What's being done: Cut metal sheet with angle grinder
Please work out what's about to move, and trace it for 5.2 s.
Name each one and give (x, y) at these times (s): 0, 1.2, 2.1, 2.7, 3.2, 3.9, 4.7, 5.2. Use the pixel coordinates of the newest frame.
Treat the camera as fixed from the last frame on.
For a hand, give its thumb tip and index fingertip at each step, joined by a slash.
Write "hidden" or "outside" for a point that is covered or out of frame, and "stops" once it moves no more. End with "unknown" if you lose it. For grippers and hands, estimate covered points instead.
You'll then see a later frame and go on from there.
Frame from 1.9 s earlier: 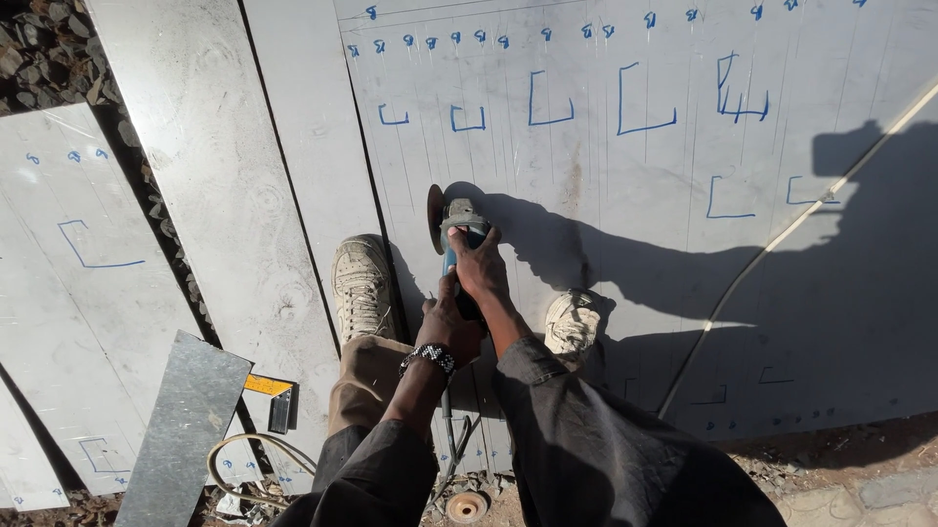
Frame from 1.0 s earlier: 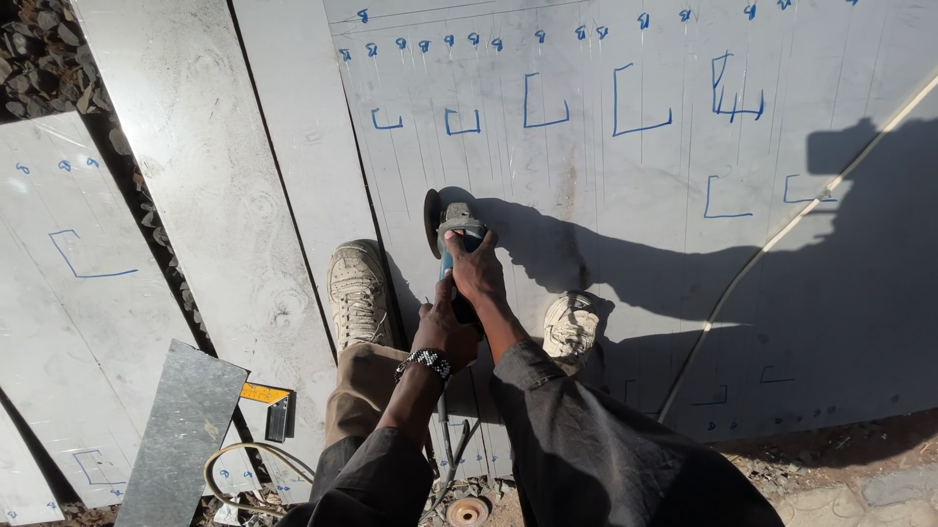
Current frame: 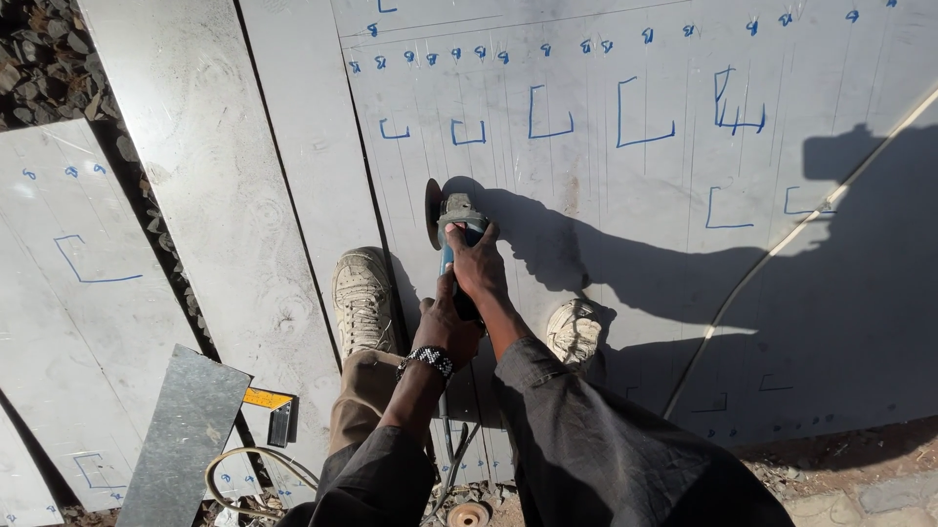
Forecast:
blue and grey angle grinder: (457, 242) (453, 235) (453, 231) (449, 221) (442, 201) (420, 219) (437, 209) (457, 190)
left hand: (478, 325)/(453, 276) (474, 313)/(448, 265) (470, 302)/(447, 257) (468, 298)/(445, 249) (464, 280)/(439, 231) (424, 309)/(397, 241) (457, 284)/(424, 274) (487, 280)/(456, 257)
right hand: (451, 225)/(491, 227) (444, 217)/(492, 219) (445, 209)/(494, 213) (441, 202)/(496, 205) (431, 181)/(485, 184) (416, 206)/(479, 219) (436, 188)/(482, 207) (451, 166)/(491, 187)

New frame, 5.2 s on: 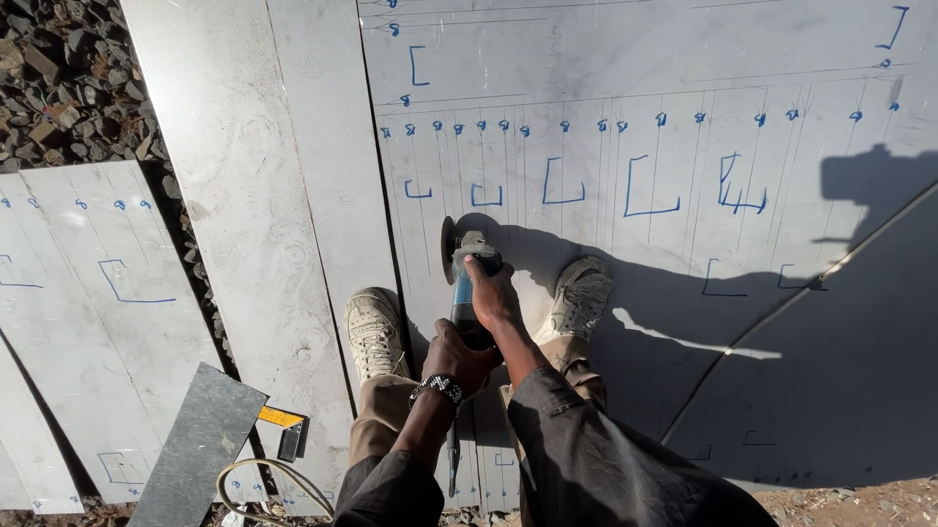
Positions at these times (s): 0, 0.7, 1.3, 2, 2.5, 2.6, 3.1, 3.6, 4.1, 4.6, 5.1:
blue and grey angle grinder: (471, 278) (472, 282) (473, 273) (473, 267) (473, 265) (473, 265) (474, 260) (471, 252) (470, 248) stops
left hand: (491, 369)/(466, 346) (492, 366)/(466, 344) (503, 347)/(465, 334) (496, 344)/(462, 330) (497, 340)/(463, 327) (497, 339)/(462, 325) (496, 334)/(461, 319) (500, 326)/(459, 313) (499, 324)/(457, 310) stops
right hand: (467, 256)/(501, 265) (471, 261)/(501, 274) (474, 252)/(501, 263) (471, 249)/(500, 258) (472, 244)/(500, 256) (472, 245)/(500, 257) (471, 240)/(501, 253) (468, 232)/(498, 242) (468, 229)/(496, 241) (467, 224)/(497, 238) (471, 222)/(499, 237)

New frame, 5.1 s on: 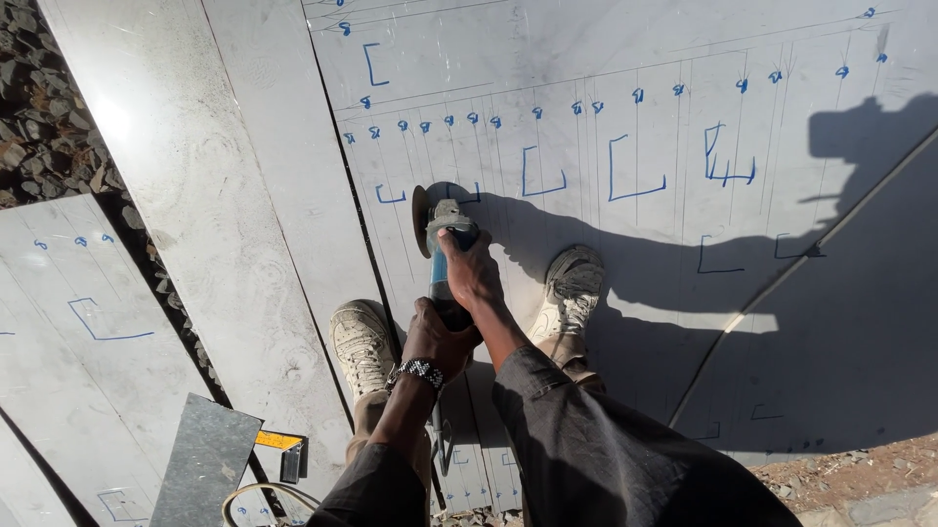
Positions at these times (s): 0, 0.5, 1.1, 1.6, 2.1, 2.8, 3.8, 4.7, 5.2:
blue and grey angle grinder: (446, 249) (443, 238) (442, 235) (439, 229) (440, 231) (438, 219) (431, 203) (433, 205) (430, 193)
left hand: (481, 327)/(439, 316) (481, 316)/(435, 305) (480, 315)/(434, 304) (479, 309)/(434, 299) (482, 307)/(436, 299) (478, 297)/(433, 289) (471, 281)/(426, 274) (476, 281)/(431, 273) (469, 272)/(426, 264)
right hand: (443, 229)/(477, 239) (441, 232)/(471, 234) (437, 215)/(473, 223) (434, 206)/(472, 214) (434, 210)/(472, 219) (430, 200)/(470, 209) (423, 181)/(464, 194) (428, 184)/(471, 195) (422, 172)/(465, 184)

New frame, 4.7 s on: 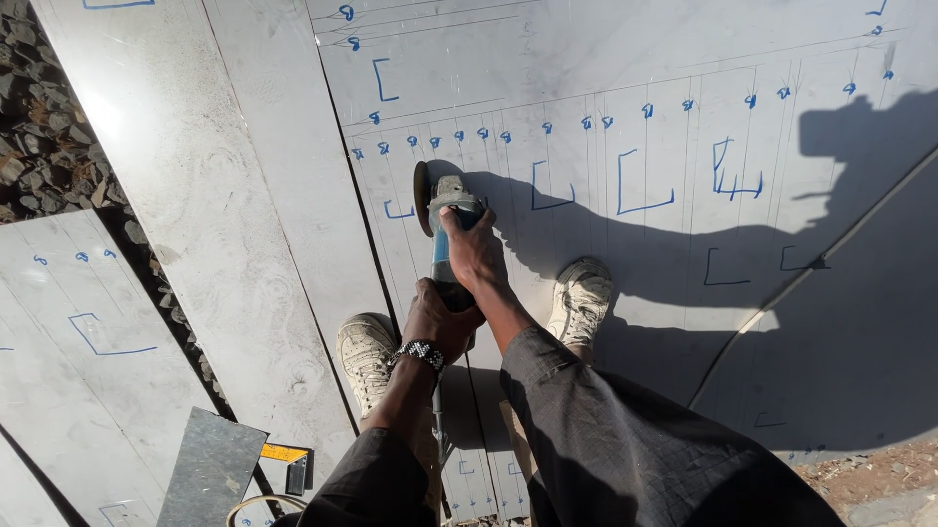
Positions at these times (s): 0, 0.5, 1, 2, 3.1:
blue and grey angle grinder: (448, 228) (446, 216) (444, 209) (445, 207) (438, 190)
left hand: (493, 307)/(446, 297) (486, 298)/(441, 287) (488, 293)/(442, 282) (483, 290)/(442, 277) (482, 279)/(439, 264)
right hand: (444, 208)/(485, 215) (438, 196)/(479, 205) (436, 190)/(479, 196) (443, 187)/(483, 195) (435, 168)/(479, 179)

